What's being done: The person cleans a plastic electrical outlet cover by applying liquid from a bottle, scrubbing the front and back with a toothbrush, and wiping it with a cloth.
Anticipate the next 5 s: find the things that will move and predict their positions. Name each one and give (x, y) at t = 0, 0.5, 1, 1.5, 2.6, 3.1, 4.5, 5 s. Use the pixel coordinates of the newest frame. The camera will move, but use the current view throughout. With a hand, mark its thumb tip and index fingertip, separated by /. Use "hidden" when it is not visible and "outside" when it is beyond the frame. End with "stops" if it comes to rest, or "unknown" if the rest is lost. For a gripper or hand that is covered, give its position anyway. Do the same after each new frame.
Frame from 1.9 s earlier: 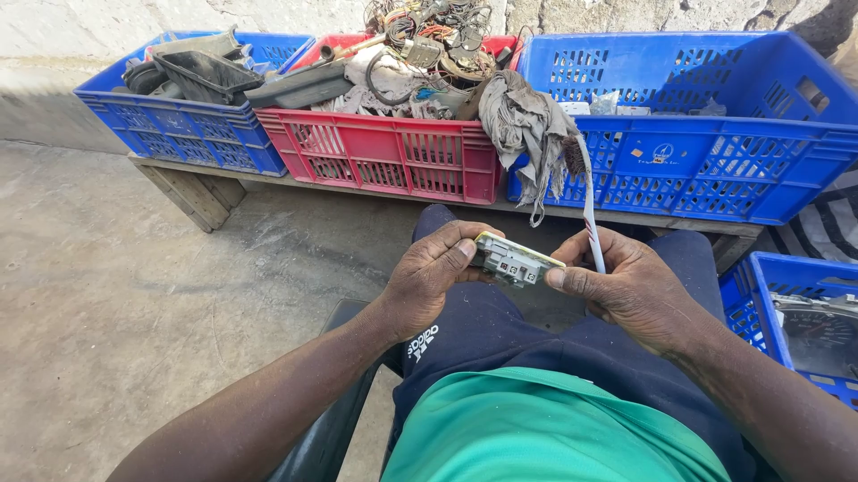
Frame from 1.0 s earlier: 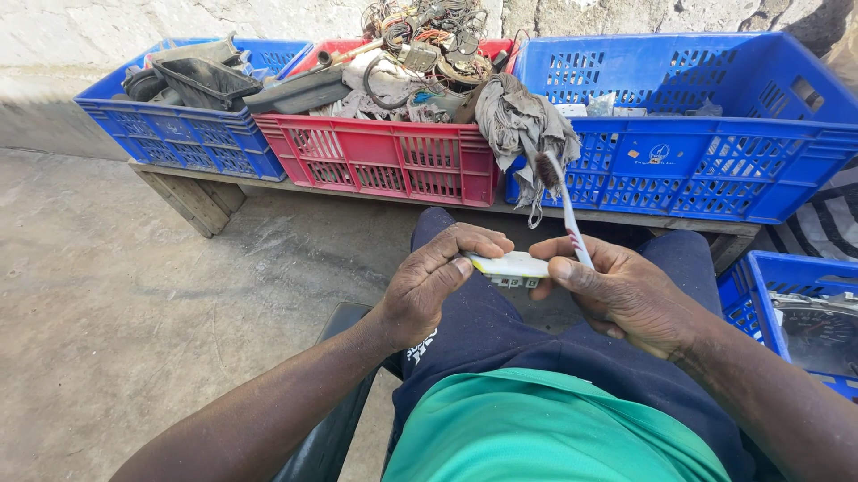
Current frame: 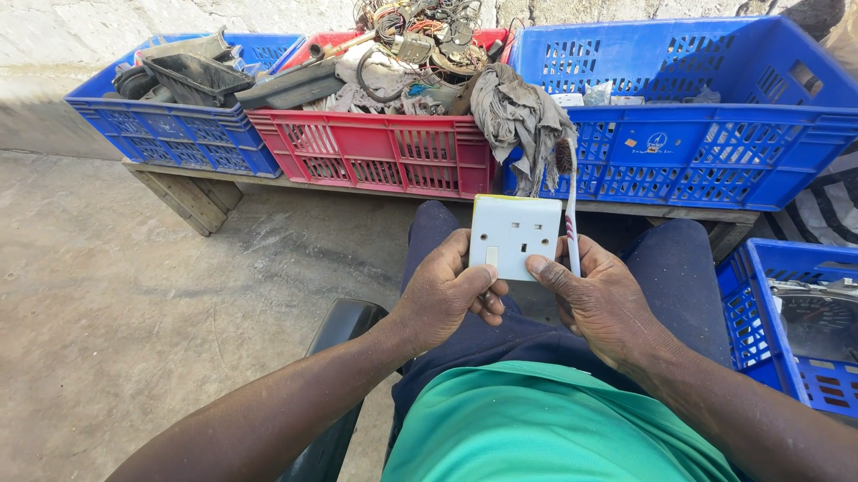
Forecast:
white electrical outlet cover: (515, 238) (510, 242) (512, 238) (500, 264) (476, 264) (512, 210) (514, 256) (511, 307)
white toothbrush with dark bristles: (571, 224) (565, 225) (571, 221) (567, 222) (526, 225) (791, 155) outside (635, 254)
clear plastic bottle with white cap: hidden hidden hidden hidden hidden hidden (807, 151) (613, 290)
left hand: (490, 275)/(501, 249) (484, 274)/(495, 253) (502, 280)/(504, 248) (497, 265)/(498, 246) (456, 243)/(469, 246) (516, 187)/(514, 186) (506, 277)/(514, 226) (503, 304)/(511, 281)
right hand: (528, 259)/(536, 263) (521, 264)/(532, 264) (523, 259)/(533, 260) (532, 264)/(542, 259) (499, 263)/(518, 267) (789, 145)/(778, 151) (787, 164)/(759, 147) (599, 276)/(570, 253)

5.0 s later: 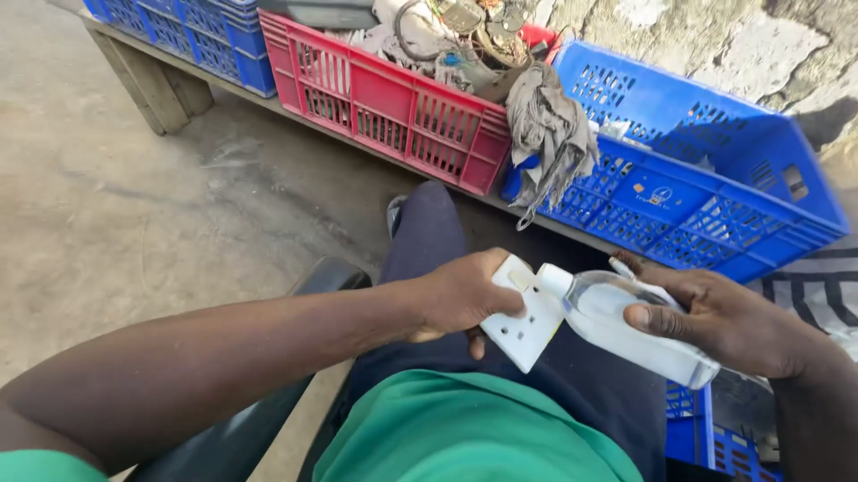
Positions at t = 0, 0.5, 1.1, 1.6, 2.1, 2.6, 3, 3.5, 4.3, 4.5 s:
white electrical outlet cover: (524, 313) (536, 335) (521, 299) (518, 310) (523, 313) (521, 324) (520, 325) (521, 322) (525, 315) (525, 315)
white toothbrush with dark bristles: (665, 297) (656, 285) (666, 298) (661, 299) (671, 288) (661, 273) (663, 271) (672, 271) (671, 280) (671, 278)
clear plastic bottle with white cap: (630, 325) (628, 319) (624, 315) (621, 316) (625, 307) (625, 306) (629, 303) (637, 304) stops
left hand: (522, 309)/(527, 287) (533, 334)/(542, 304) (514, 302)/(535, 238) (516, 308)/(554, 267) (524, 314)/(538, 249) (526, 328)/(530, 243) (527, 329)/(529, 245) (525, 326)/(528, 245) (526, 318)/(522, 241) (525, 316)/(522, 242)
right hand: (627, 309)/(592, 276) (615, 300)/(587, 277) (633, 313)/(614, 299) (631, 305)/(601, 300) (624, 297)/(602, 265) (609, 292)/(599, 258) (615, 288)/(601, 256) (621, 288)/(605, 255) (624, 296)/(606, 281) (625, 294)/(612, 275)

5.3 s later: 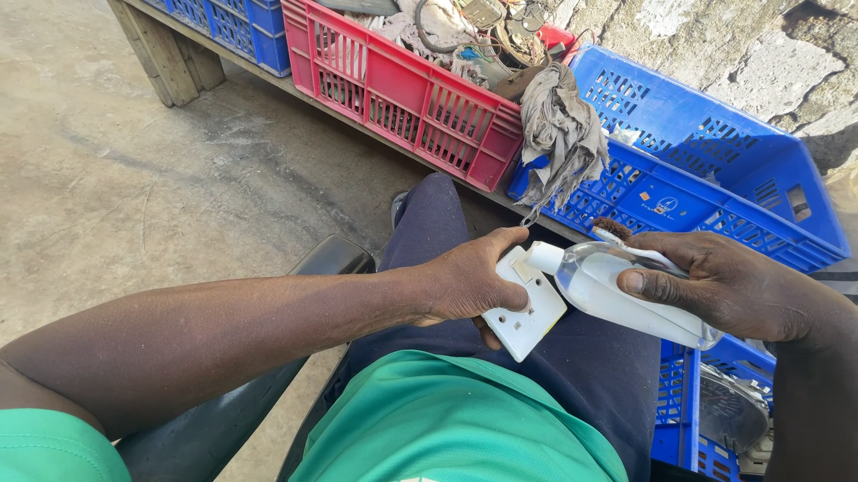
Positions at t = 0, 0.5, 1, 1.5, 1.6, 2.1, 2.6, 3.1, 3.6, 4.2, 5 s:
white electrical outlet cover: (521, 304) (520, 302) (520, 287) (516, 275) (514, 275) (503, 279) (499, 280) (511, 265) (520, 268) (538, 247) (500, 263)
white toothbrush with dark bristles: (672, 266) (666, 264) (672, 257) (688, 264) (684, 264) (669, 267) (673, 274) (640, 273) (610, 265) (618, 264) (649, 285)
clear plastic bottle with white cap: (627, 293) (624, 292) (629, 285) (646, 278) (643, 280) (627, 283) (631, 292) (608, 290) (583, 285) (590, 268) (619, 311)
left hand: (526, 306)/(525, 232) (524, 308)/(527, 226) (522, 296)/(532, 232) (514, 285)/(531, 242) (511, 285)/(529, 241) (509, 283)/(507, 221) (499, 189)/(513, 252) (496, 265)/(522, 222) (509, 259)/(519, 228) (512, 237)/(526, 198) (502, 237)/(507, 219)
right hand: (622, 276)/(603, 251) (616, 275)/(600, 249) (632, 269)/(600, 230) (670, 260)/(637, 271) (667, 262)/(633, 268) (647, 265)/(612, 271) (646, 271)/(619, 295) (627, 280)/(584, 276) (599, 266)/(572, 278) (604, 246)/(571, 254) (627, 279)/(593, 301)

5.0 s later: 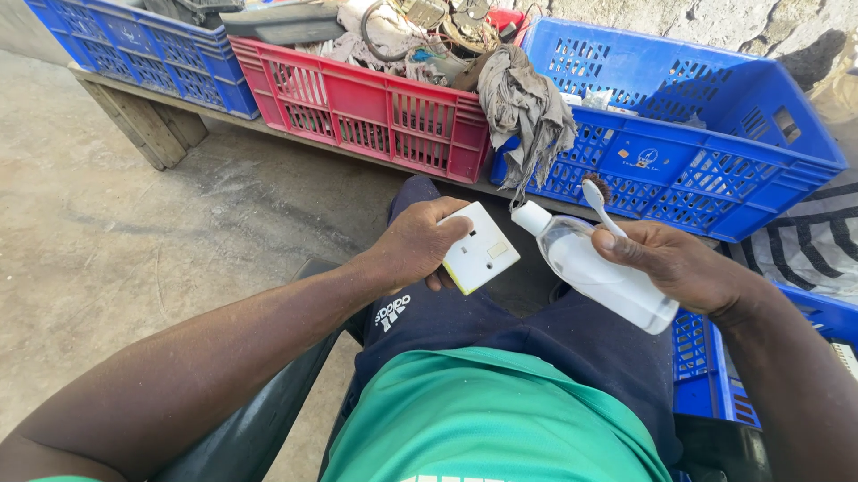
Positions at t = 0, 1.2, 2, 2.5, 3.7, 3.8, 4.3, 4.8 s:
white electrical outlet cover: (473, 248) (487, 270) (489, 272) (488, 273) (490, 270) (491, 268) (493, 263) (491, 242)
white toothbrush with dark bristles: (622, 237) (621, 267) (628, 269) (630, 270) (645, 261) (643, 260) (639, 264) (678, 209)
clear plastic bottle with white cap: (599, 269) (603, 299) (604, 299) (605, 300) (618, 293) (617, 294) (611, 292) (643, 234)
left hand: (466, 222)/(474, 204) (477, 247)/(492, 237) (475, 250)/(493, 245) (475, 251)/(492, 247) (476, 248)/(495, 245) (476, 247)/(495, 246) (479, 240)/(497, 233) (475, 225)/(483, 207)
right hand: (598, 236)/(574, 265) (590, 274)/(566, 291) (586, 277)/(565, 280) (584, 281)/(557, 266) (597, 273)/(570, 255) (595, 273)/(570, 259) (591, 270)/(569, 261) (658, 207)/(631, 221)

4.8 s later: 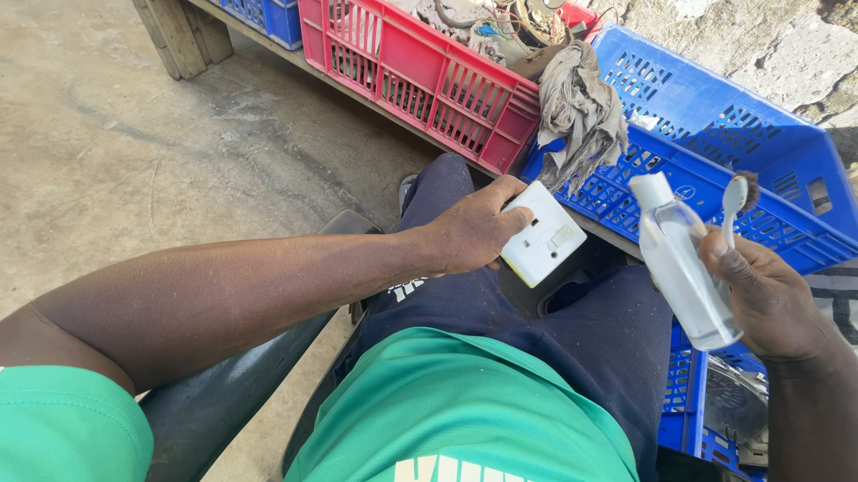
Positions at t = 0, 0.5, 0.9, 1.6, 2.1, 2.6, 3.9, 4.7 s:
white electrical outlet cover: (539, 234) (537, 229) (536, 223) (533, 226) (532, 229) (542, 233) (540, 235) (524, 208)
white toothbrush with dark bristles: (729, 248) (708, 245) (669, 238) (686, 242) (671, 225) (656, 229) (680, 232) (692, 231)
clear plastic bottle with white cap: (685, 264) (668, 260) (636, 259) (651, 261) (636, 251) (618, 258) (644, 261) (655, 261)
left hand: (531, 213)/(536, 198) (524, 207)/(530, 191) (523, 209)/(529, 183) (522, 204)/(530, 195) (529, 205)/(525, 209) (572, 195)/(553, 251) (560, 256)/(553, 210) (533, 177)/(547, 224)
right hand: (712, 241)/(673, 248) (704, 238)/(647, 234) (674, 234)/(602, 237) (686, 233)/(620, 244) (676, 225)/(616, 248) (663, 224)/(597, 246) (682, 230)/(620, 234) (692, 237)/(626, 231)

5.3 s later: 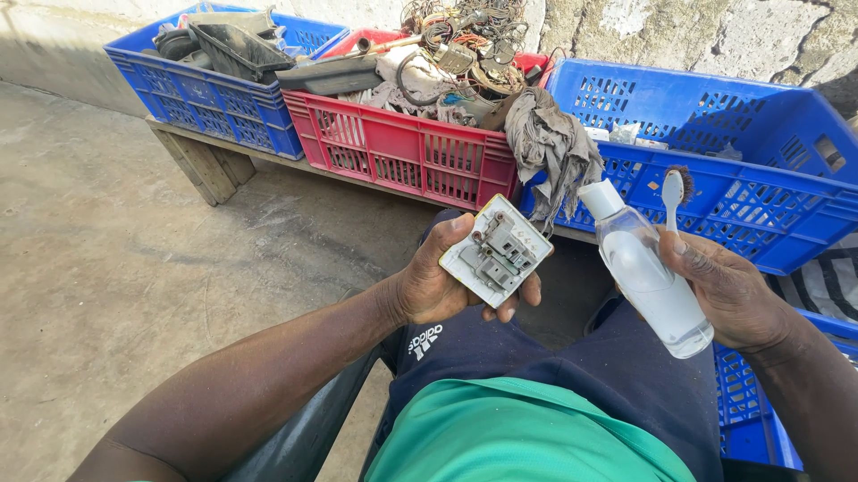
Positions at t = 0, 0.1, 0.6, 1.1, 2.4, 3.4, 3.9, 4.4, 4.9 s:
white electrical outlet cover: (496, 250) (498, 252) (497, 254) (495, 250) (509, 265) (506, 289) (509, 295) stops
white toothbrush with dark bristles: (673, 237) (673, 237) (670, 238) (668, 236) (673, 237) (624, 284) (632, 276) (640, 273) (644, 269)
clear plastic bottle with white cap: (649, 272) (649, 273) (645, 272) (645, 272) (646, 271) (611, 320) (617, 312) (627, 309) (633, 307)
left hand: (467, 219)/(540, 256) (467, 221)/(544, 258) (466, 223)/(541, 261) (468, 212)/(541, 254) (479, 248)/(559, 260) (514, 247)/(535, 279) (517, 249)/(532, 297) stops
right hand: (671, 242)/(616, 238) (671, 239)/(620, 243) (667, 238)/(620, 251) (668, 238)/(618, 248) (668, 233)/(619, 256) (598, 287)/(581, 316) (603, 285)/(575, 296) (611, 284)/(588, 302) (614, 283)/(593, 300)

